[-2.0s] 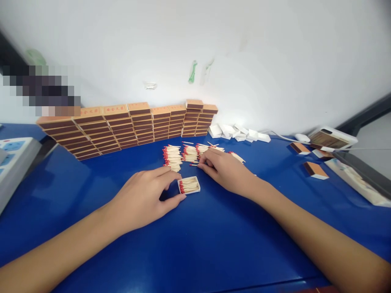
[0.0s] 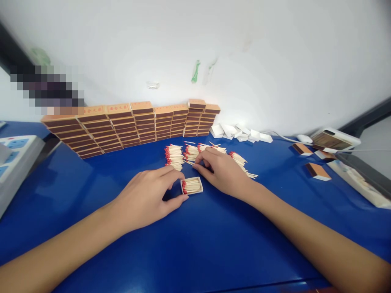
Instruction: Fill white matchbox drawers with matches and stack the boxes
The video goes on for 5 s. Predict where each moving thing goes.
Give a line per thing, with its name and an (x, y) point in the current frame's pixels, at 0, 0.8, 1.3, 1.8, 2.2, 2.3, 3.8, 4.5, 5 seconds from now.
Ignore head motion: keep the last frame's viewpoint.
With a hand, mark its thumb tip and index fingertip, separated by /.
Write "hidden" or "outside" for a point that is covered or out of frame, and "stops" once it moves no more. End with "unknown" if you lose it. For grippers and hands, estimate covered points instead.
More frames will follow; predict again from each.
small bunch of red-tipped matches: (191, 164) (200, 170) (198, 172) (192, 188) hidden hidden hidden hidden hidden
small bunch of red-tipped matches: hidden hidden hidden hidden hidden hidden (193, 160) (189, 163) (191, 177)
right hand: (197, 165)/(198, 167) (207, 168)/(208, 172) (200, 172)/(204, 175) (195, 188)/(198, 191) (202, 167)/(202, 168) (201, 165)/(202, 166) (200, 163)/(195, 161) (193, 163)/(193, 165) (196, 174)/(197, 177)

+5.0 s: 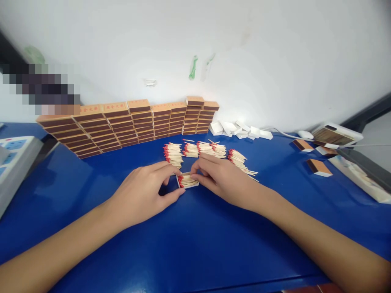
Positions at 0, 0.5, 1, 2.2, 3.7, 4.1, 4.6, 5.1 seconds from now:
small bunch of red-tipped matches: hidden hidden (189, 158) (191, 168) (188, 178) hidden hidden hidden
right hand: (194, 173)/(195, 175) (193, 179)/(194, 181) (196, 160)/(192, 160) (198, 167)/(199, 170) (192, 176)/(194, 178) (192, 178)/(187, 182) (193, 179)/(186, 183) (211, 151)/(201, 152)

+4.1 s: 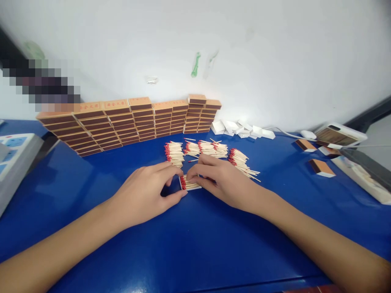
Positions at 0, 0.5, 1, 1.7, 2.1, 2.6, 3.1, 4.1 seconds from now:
white matchbox drawer: (190, 183) (190, 184) (188, 181) (187, 176) (183, 167) (187, 157) stops
orange matchbox sleeve: (197, 98) (197, 98) (197, 98) (195, 93) (207, 89) (205, 150) (204, 153) (204, 156)
left hand: (183, 190)/(181, 181) (183, 191)/(181, 181) (181, 191)/(182, 176) (177, 184)/(178, 176) (174, 176)/(173, 166) (180, 170)/(175, 156) (179, 172)/(175, 158) (185, 171)/(180, 154)
right hand: (194, 177)/(188, 181) (195, 179)/(188, 183) (214, 150)/(203, 151) (193, 86)/(208, 96) (215, 75)/(222, 94) (211, 144)/(216, 158) (214, 146)/(220, 164) (217, 146)/(212, 149)

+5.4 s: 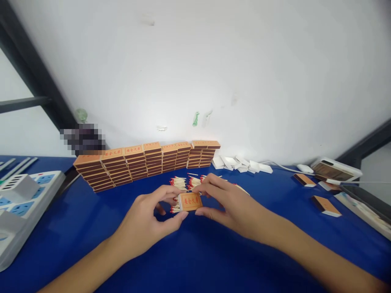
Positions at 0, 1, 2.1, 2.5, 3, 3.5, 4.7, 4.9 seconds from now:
orange matchbox sleeve: (191, 202) (170, 146) stops
white matchbox drawer: hidden hidden hidden hidden (232, 163) (231, 163) (201, 228) (201, 226)
left hand: (185, 213)/(184, 193) (170, 199)/(172, 194) (170, 201)/(172, 196) (175, 198)/(175, 201) (175, 193)/(174, 192) (176, 196)/(176, 195) (198, 242)/(194, 217) (195, 237)/(192, 222)
right hand: (198, 211)/(192, 194) (169, 154)/(164, 143) (177, 155)/(171, 135) (234, 176)/(235, 181) (228, 163)/(230, 163) (235, 164)/(234, 166) (203, 197)/(203, 195) (204, 196)/(206, 200)

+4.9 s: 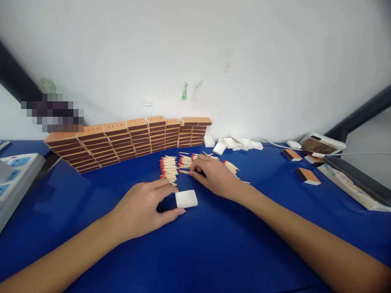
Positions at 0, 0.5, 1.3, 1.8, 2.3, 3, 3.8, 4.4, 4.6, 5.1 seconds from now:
small bunch of red-tipped matches: (185, 172) (197, 179) (196, 184) (183, 204) stops
right hand: (191, 172)/(193, 176) (205, 175)/(207, 180) (204, 181)/(206, 185) (192, 198)/(192, 201) (196, 176)/(197, 179) (203, 170)/(205, 173) (197, 178)/(198, 180) (206, 172)/(207, 177) (203, 174)/(204, 179) (211, 174)/(216, 180)

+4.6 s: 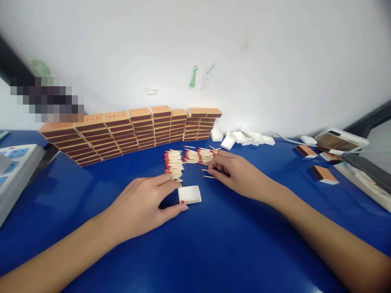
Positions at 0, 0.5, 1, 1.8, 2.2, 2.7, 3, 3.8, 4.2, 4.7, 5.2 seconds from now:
small bunch of red-tipped matches: (209, 177) (209, 177) (211, 177) (205, 178) (205, 179) (191, 193) (189, 199) stops
small bunch of red-tipped matches: (205, 170) (205, 170) (205, 170) (205, 170) (205, 170) (205, 170) (205, 170) (206, 170) (214, 168) (214, 168) (207, 170)
right hand: (212, 169)/(213, 174) (221, 169)/(226, 176) (221, 178)/(226, 183) (210, 178)/(211, 183) (209, 177)/(212, 181) (197, 189)/(199, 191) (193, 195)/(196, 196) (215, 170)/(215, 174) (222, 170)/(225, 174) (221, 169)/(224, 173) (216, 168)/(218, 170)

